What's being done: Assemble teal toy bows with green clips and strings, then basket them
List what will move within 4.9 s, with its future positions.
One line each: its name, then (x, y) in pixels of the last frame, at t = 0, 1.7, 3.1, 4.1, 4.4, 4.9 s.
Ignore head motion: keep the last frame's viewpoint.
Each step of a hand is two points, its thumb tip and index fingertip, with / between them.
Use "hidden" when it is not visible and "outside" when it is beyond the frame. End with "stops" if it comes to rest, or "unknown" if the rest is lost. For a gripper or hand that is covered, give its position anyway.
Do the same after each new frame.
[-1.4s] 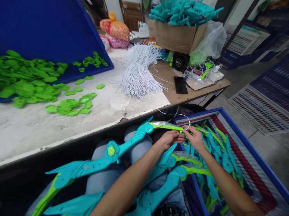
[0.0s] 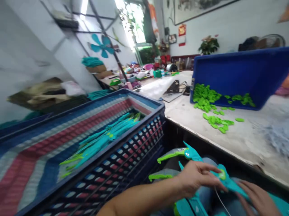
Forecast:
teal toy bow with green tips: hidden (228, 187) (230, 189) (223, 199) (225, 201) (229, 194)
white string: (221, 202) (220, 174) (201, 161) (189, 145) (190, 145) (192, 143)
left hand: (224, 183)/(218, 176) (182, 129)/(181, 132) (186, 146)/(187, 145) (190, 143)/(190, 144) (193, 145)/(191, 149) (195, 147)/(195, 147)

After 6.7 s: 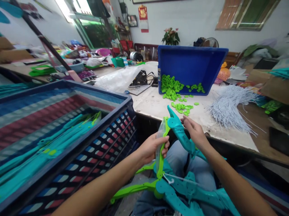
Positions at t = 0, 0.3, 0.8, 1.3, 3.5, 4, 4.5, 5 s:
teal toy bow with green tips: (193, 148) (194, 147) (211, 161) (218, 160) (29, 152) (23, 152) (10, 150) hidden
teal toy bow with green tips: (190, 186) (190, 186) (190, 186) (190, 186) (190, 186) (190, 186) (182, 172) (190, 154)
white string: (192, 182) (185, 181) (179, 180) (189, 175) hidden hidden hidden hidden
left hand: (172, 137)/(166, 139) (170, 135)/(160, 140) (172, 157)/(162, 154) (176, 142)/(172, 144) (49, 145)/(46, 141) unknown
right hand: (181, 123)/(178, 121) (176, 107)/(173, 113) (181, 140)/(177, 127) (191, 149)/(187, 128) unknown

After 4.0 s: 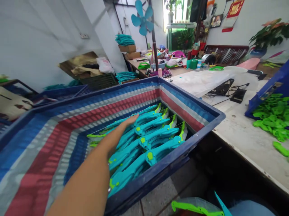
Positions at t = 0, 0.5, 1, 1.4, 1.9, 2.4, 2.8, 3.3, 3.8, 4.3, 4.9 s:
teal toy bow with green tips: (134, 124) (144, 134) hidden hidden hidden hidden hidden hidden hidden hidden hidden
teal toy bow with green tips: (224, 209) outside outside outside outside outside outside outside outside outside outside

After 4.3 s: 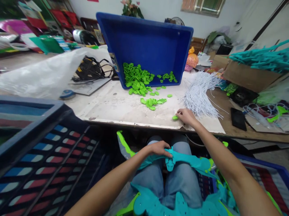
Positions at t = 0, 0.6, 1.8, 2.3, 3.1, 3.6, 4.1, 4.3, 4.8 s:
white string: hidden hidden hidden hidden (210, 108) (238, 158) (235, 158) (232, 159) (230, 159)
small green clip: (175, 118) (173, 158) (171, 152) (167, 154) (168, 154) (172, 156) (166, 155) stops
left hand: (172, 157)/(170, 154) (174, 151)/(172, 154) (165, 161)/(175, 157) (160, 156)/(171, 151) (164, 165)/(173, 150) (191, 176)/(193, 169) (220, 184)/(223, 184) (226, 188)/(230, 188) (221, 185)/(222, 188)
right hand: (176, 115)/(177, 115) (173, 162)/(171, 156) (194, 159)/(194, 151) (205, 171)/(204, 148) (213, 116)/(212, 115) (248, 194)/(247, 197) (239, 188)/(236, 189) (238, 189)/(234, 188) (233, 188)/(234, 182)

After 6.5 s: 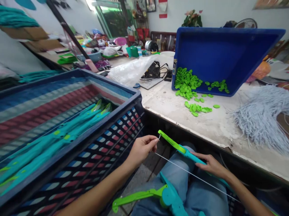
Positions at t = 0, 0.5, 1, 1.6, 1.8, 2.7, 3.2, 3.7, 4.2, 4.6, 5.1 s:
teal toy bow with green tips: (205, 164) (205, 166) (205, 165) (205, 167) (200, 166) (214, 174) (201, 193) (192, 167) (191, 168) (190, 168) (189, 171)
white string: (199, 178) (196, 178) (196, 177) (194, 177) (193, 179) (204, 193) (178, 202) (177, 203) (175, 198) (175, 201) (173, 210)
small green clip: hidden hidden hidden hidden hidden (215, 171) (203, 168) (193, 165) (192, 165) stops
left hand: (159, 139)/(159, 142) (159, 139)/(159, 143) (159, 137)/(159, 142) (161, 139)/(161, 137) (160, 143)/(159, 140) (160, 148)/(156, 143) (162, 148)/(165, 147) (157, 142)/(154, 142) (159, 143)/(157, 143) (161, 146)/(162, 145) (162, 153)/(161, 157)
right hand: (196, 163)/(189, 153) (196, 164)/(189, 154) (196, 164)/(190, 153) (194, 163)/(190, 152) (179, 148)/(174, 141) (158, 143)/(158, 146) (172, 135)/(171, 138) (161, 150)/(160, 154) (159, 142)/(154, 137) (161, 143)/(158, 145) (163, 150)/(161, 153)

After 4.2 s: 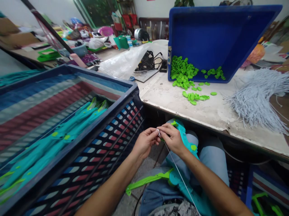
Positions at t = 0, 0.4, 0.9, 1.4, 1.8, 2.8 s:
teal toy bow with green tips: (193, 150) (192, 150) (192, 153) (188, 155) (188, 155) (198, 153)
white string: (181, 176) (181, 178) (180, 186) (179, 194) (180, 197) (183, 183)
small green clip: (194, 148) (194, 148) (194, 149) (188, 153) (189, 153) hidden
left hand: (161, 131)/(159, 132) (164, 134)/(164, 133) (165, 140)/(164, 144) (159, 146)/(160, 150) (158, 151)/(159, 155) (154, 143)/(153, 144)
right hand: (161, 131)/(156, 127) (163, 131)/(160, 134) (165, 138)/(164, 141) (162, 146)/(159, 149) (163, 144)/(162, 147) (169, 128)/(167, 118)

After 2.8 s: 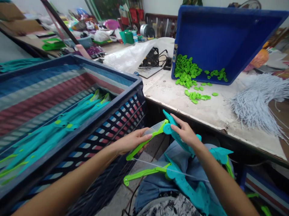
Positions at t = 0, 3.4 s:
teal toy bow with green tips: (196, 147) (54, 116)
left hand: (156, 134)/(154, 136) (64, 117)/(50, 111)

